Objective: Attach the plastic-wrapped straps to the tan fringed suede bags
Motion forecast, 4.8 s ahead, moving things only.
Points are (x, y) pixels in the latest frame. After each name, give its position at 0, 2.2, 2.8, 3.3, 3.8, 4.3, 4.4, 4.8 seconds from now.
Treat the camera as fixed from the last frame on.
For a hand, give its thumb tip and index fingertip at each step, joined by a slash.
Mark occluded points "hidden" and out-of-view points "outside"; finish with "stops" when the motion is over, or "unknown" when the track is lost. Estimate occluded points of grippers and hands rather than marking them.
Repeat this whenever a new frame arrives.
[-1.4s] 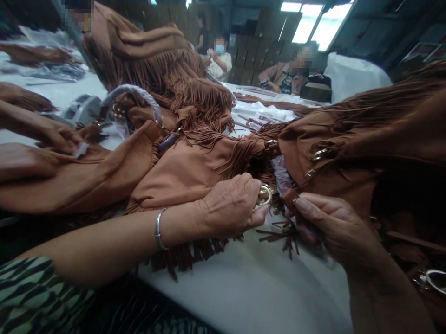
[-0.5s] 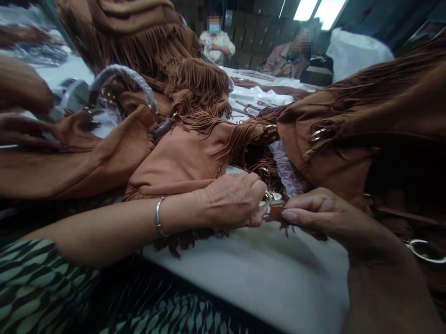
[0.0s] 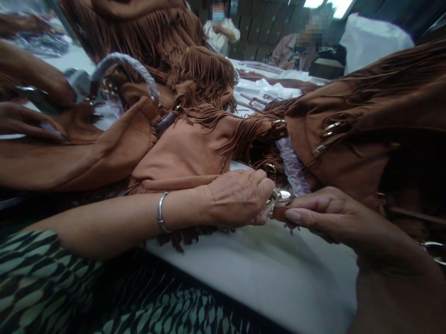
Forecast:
tan fringed suede bag: (192, 155) (188, 150) stops
plastic-wrapped strap: (294, 173) (296, 170) (297, 166) (296, 169) (299, 167) (296, 165) (291, 167) (277, 171)
left hand: (266, 204)/(261, 194) (259, 184)/(257, 180) (261, 184)/(256, 178) (261, 189)/(257, 180) (263, 191)/(273, 171) (268, 189)/(253, 177) (261, 195)/(253, 188) (256, 200)/(249, 198)
right hand: (287, 212)/(294, 235) (276, 196)/(279, 209) (269, 189)/(278, 212) (271, 192)/(277, 212) (270, 193)/(276, 214) (268, 190)/(276, 211) (271, 191)/(274, 210) (268, 195)/(268, 206)

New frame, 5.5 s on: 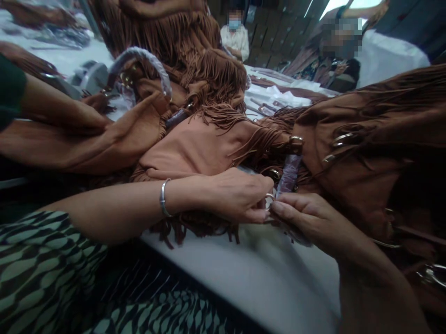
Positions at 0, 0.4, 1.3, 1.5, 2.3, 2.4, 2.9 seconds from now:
plastic-wrapped strap: (287, 183) (291, 178) (287, 177) (283, 178) (280, 178) (278, 180) (282, 179)
left hand: (265, 210)/(260, 200) (263, 202)/(257, 194) (268, 209)/(257, 194) (266, 217)/(257, 202) (264, 206)/(257, 198) (264, 211)/(258, 201) (266, 236)/(257, 213)
right hand: (269, 204)/(279, 225) (272, 202)/(280, 219) (276, 193)/(277, 212) (276, 198)/(279, 215) (272, 188)/(278, 200) (273, 193)/(282, 206) (277, 203)/(281, 196)

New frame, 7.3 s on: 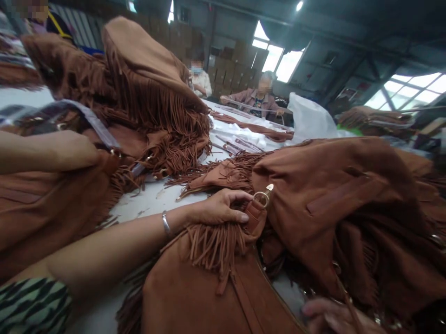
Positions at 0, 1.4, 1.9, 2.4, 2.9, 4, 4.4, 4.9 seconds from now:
tan fringed suede bag: (206, 292) (249, 229) (248, 218) (244, 212) (201, 245) stops
plastic-wrapped strap: hidden (237, 149) (235, 150) (256, 104) hidden hidden hidden hidden
left hand: (252, 225)/(261, 210) (242, 209)/(244, 208) (239, 203)/(245, 204) (242, 203)/(240, 208) (255, 210)/(247, 212) unknown

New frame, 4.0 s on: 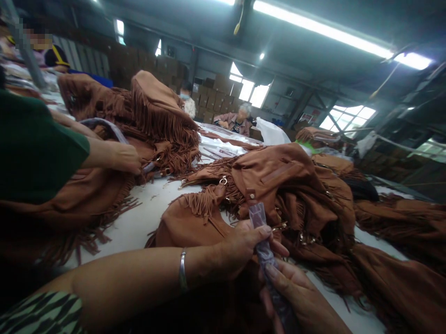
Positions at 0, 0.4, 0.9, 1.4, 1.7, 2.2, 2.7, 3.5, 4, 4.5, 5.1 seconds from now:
tan fringed suede bag: (192, 230) (192, 230) (192, 230) (199, 258) (198, 261) (203, 274) (200, 280) (206, 285) (205, 284) (203, 289) (205, 285)
plastic-wrapped strap: (275, 288) (257, 289) (265, 281) (299, 257) (292, 242) (299, 248) (279, 229) (272, 226) (268, 228) (271, 225) (278, 231)
left hand: (277, 229)/(272, 242) (277, 231)/(274, 241) (293, 266)/(284, 276) (230, 193)/(223, 193) (227, 194)/(224, 189) (231, 205)/(230, 200) (229, 206)/(232, 198) (229, 218)/(227, 213) (229, 212)/(226, 210) (224, 217)/(223, 215) (227, 210)/(228, 201)
right hand: (261, 262)/(257, 278) (287, 239)/(288, 255) (271, 212)/(263, 213) (243, 195)/(242, 199) (248, 194)/(247, 200) (253, 194)/(252, 192) (232, 203)/(233, 207) (233, 198)/(234, 204) (231, 197)/(232, 204) (228, 201)/(231, 210) (239, 196)/(236, 208)

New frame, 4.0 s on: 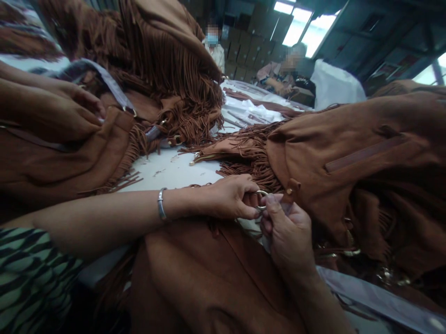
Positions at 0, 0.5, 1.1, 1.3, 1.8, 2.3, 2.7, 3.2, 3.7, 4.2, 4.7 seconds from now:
tan fringed suede bag: (216, 278) (216, 286) (221, 286) (218, 282) (221, 281) (222, 281) (224, 284) (221, 292) (221, 297) (222, 295) (219, 289)
plastic-wrapped strap: (359, 291) (373, 291) (398, 317) (396, 312) (388, 307) (382, 309) (403, 306) (394, 302) (391, 290) (384, 287) (390, 299)
left hand: (258, 214)/(253, 209) (249, 221)/(249, 216) (256, 212)/(260, 196) (255, 211)/(258, 198) (260, 221)/(254, 210) (260, 224)/(251, 210) (260, 224)/(249, 210) (258, 233)/(248, 217) (256, 243)/(251, 227) (260, 234)/(255, 220) (258, 226)/(260, 215)
right hand: (266, 193)/(266, 202) (261, 199)/(263, 212) (285, 194)/(273, 211) (278, 198)/(281, 219) (273, 197)/(277, 215) (269, 208)/(267, 192) (276, 202)/(269, 215) (273, 202)/(277, 229) (272, 211)/(281, 237) (269, 222)/(278, 250) (274, 211)/(284, 240)

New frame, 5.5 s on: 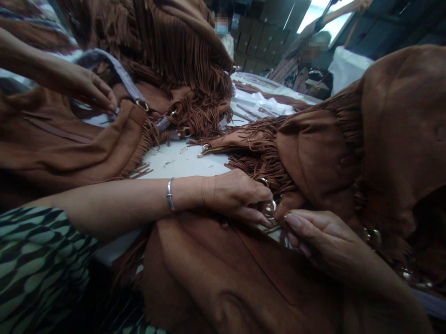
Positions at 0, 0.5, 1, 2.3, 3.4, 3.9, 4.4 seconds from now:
tan fringed suede bag: (233, 274) (232, 273) (231, 277) (224, 278) (232, 266) (238, 273) (246, 281)
plastic-wrapped strap: (425, 302) (414, 283) (414, 295) (428, 292) outside outside outside
left hand: (266, 225)/(257, 210) (264, 215)/(256, 201) (267, 204)/(255, 195) (268, 217)/(257, 198) (282, 158)/(277, 167) unknown
right hand: (282, 214)/(292, 244) (272, 214)/(279, 243) (275, 202)/(278, 231) (279, 208)/(285, 237) (288, 199)/(288, 227) unknown

